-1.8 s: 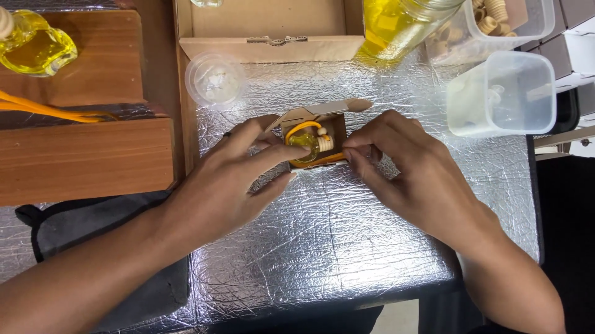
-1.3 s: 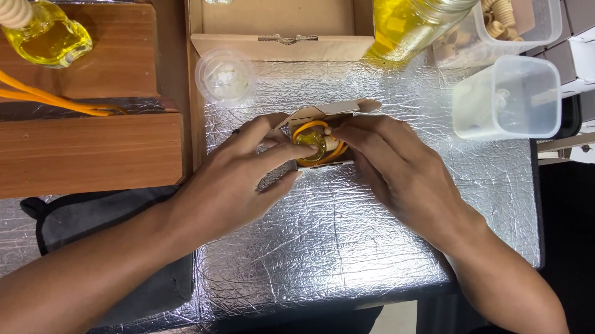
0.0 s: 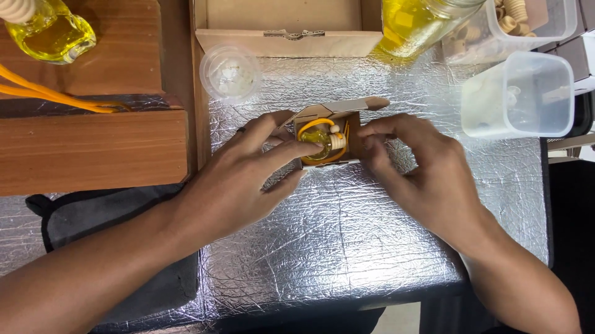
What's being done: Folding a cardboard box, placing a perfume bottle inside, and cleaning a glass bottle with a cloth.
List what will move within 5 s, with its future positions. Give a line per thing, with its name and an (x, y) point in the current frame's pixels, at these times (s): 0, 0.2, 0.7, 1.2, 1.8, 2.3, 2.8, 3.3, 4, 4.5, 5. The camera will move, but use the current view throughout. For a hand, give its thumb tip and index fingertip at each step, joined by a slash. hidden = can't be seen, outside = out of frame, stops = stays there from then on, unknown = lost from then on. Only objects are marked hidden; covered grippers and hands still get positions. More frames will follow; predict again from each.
small white cardboard box: (329, 136) (328, 136) (324, 138) (327, 134) (327, 137) (328, 139) (325, 137) (325, 137) (325, 139) (327, 137) (328, 149)
yellow perfume bottle with orange cord: (320, 141) (319, 142) (315, 142) (317, 140) (309, 148) (308, 155) hidden hidden hidden hidden hidden
left hand: (300, 176)/(320, 148) (296, 174)/(311, 145) (294, 173)/(271, 89) (297, 173)/(288, 128) (297, 175)/(294, 127) (297, 174)/(292, 129) (298, 175)/(290, 127) (298, 176)/(290, 127) (299, 175)/(301, 159) (304, 171)/(306, 135) (305, 178)/(309, 133)
right hand: (370, 148)/(362, 130) (360, 148)/(377, 132) (356, 147)/(378, 124) (359, 146)/(365, 126) (362, 147)/(359, 138) (368, 166)/(363, 136) (345, 171)/(349, 148) (339, 179)/(341, 161) (330, 196)/(336, 168) (335, 178)/(342, 143) (342, 174)/(346, 136)

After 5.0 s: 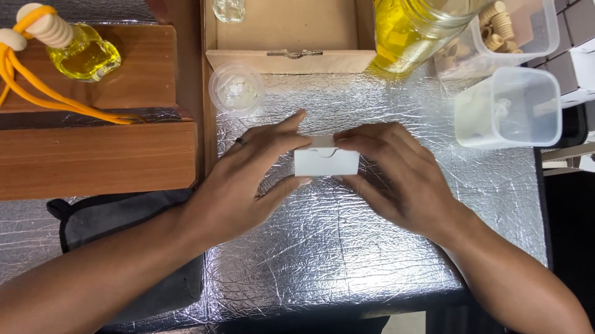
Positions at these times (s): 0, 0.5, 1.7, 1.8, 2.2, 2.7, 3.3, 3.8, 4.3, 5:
small white cardboard box: (325, 157) (324, 165) (322, 165) (325, 163) (329, 171) (324, 165) (327, 173) (329, 163) (320, 163) (324, 149)
left hand: (304, 185)/(308, 142) (299, 186)/(311, 152) (285, 172)/(299, 143) (289, 170)/(303, 136) (303, 188)/(313, 152) (286, 169)/(294, 135) (309, 188)/(312, 156) (284, 168)/(300, 133) (298, 175)/(307, 144) (281, 156)/(290, 109)
right hand: (339, 180)/(342, 145) (336, 192)/(336, 155) (338, 182)/(345, 149) (340, 182)/(348, 148) (333, 194)/(341, 158) (342, 186)/(351, 148) (338, 192)/(342, 163) (342, 186)/(348, 146) (344, 186)/(342, 155) (354, 167)/(348, 147)

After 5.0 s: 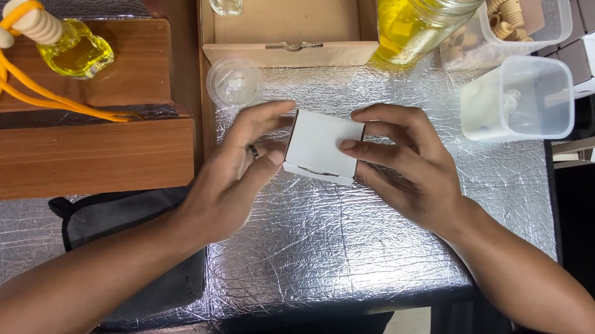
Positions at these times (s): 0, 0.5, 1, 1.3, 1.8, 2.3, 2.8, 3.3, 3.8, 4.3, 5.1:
small white cardboard box: (324, 147) (319, 146) (320, 143) (323, 145) (318, 142) (325, 146) (427, 81) outside outside outside outside
left hand: (279, 154)/(289, 106) (294, 159)/(291, 114) (302, 176)/(296, 107) (302, 181)/(296, 114) (294, 166)/(289, 120) (302, 200)/(304, 142) (312, 204)/(328, 162) (313, 205)/(334, 188) (314, 205)/(332, 190) stops
right hand: (355, 164)/(348, 144) (336, 190)/(345, 113) (345, 181)/(350, 112) (341, 183)/(348, 113) (341, 179)/(343, 107) (336, 185)/(333, 111) (414, 129)/(465, 62) outside outside outside outside

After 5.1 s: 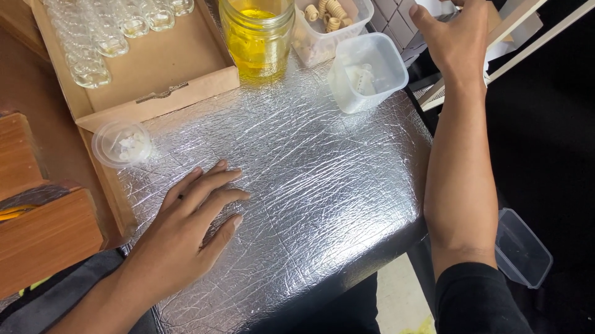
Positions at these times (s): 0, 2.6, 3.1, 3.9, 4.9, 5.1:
small empty clear glass bottle: hidden hidden hidden (143, 12) (166, 135) (203, 184)
left hand: (238, 220)/(249, 198) (236, 219)/(249, 200) (235, 220)/(243, 201) (224, 224)/(230, 208) (209, 193)/(180, 152) (218, 197)/(207, 163)
right hand: (414, 7)/outside outside (275, 130)/(271, 127) (151, 5)/outside (183, 140)/(164, 121) (215, 201)/(197, 187)

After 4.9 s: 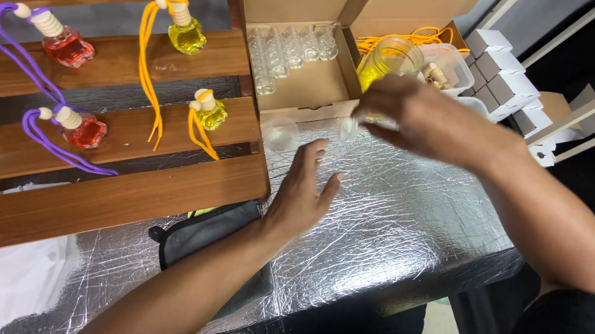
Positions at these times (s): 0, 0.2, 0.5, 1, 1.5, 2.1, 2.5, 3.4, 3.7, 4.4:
small empty clear glass bottle: (349, 128) (347, 169) (338, 165) (343, 148) (347, 148) (340, 155) (355, 131) (353, 160) (364, 151) (354, 168)
gray and yellow cleaning cloth: (216, 258) (216, 258) (216, 258) (216, 258) (216, 258) (232, 261) (335, 230) (345, 194) (360, 186) (359, 183)
left hand: (342, 179)/(329, 146) (347, 183)/(343, 158) (341, 179)/(336, 169) (339, 174)/(329, 148) (345, 209)/(353, 213) (239, 310)/(254, 265) (343, 272)/(353, 235) (320, 179)/(329, 163) (327, 186)/(326, 166) (336, 185)/(330, 157)
right hand: (359, 133)/(351, 119) (363, 179)/(353, 166) (353, 169)/(344, 153) (355, 159)/(351, 151) (356, 157)/(358, 151) (350, 163)/(349, 151) (364, 139)/(365, 130) (359, 158)/(350, 149) (364, 148)/(353, 142) (363, 173)/(354, 159)

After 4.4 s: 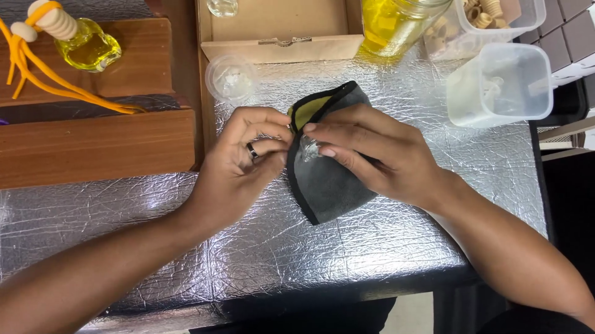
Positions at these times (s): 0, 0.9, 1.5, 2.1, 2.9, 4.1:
small empty clear glass bottle: (311, 147) (304, 166) (298, 163) (295, 164) (303, 156) (318, 137)
left hand: (289, 164)/(285, 123) (296, 165)/(309, 160) (295, 170)/(307, 162) (295, 173)/(302, 165) (292, 157)/(310, 150) (298, 165)/(306, 153)
right hand: (324, 155)/(312, 134) (323, 164)/(302, 166) (307, 179)/(297, 155) (302, 179)/(295, 157) (331, 151)/(311, 144) (331, 144)/(333, 127)

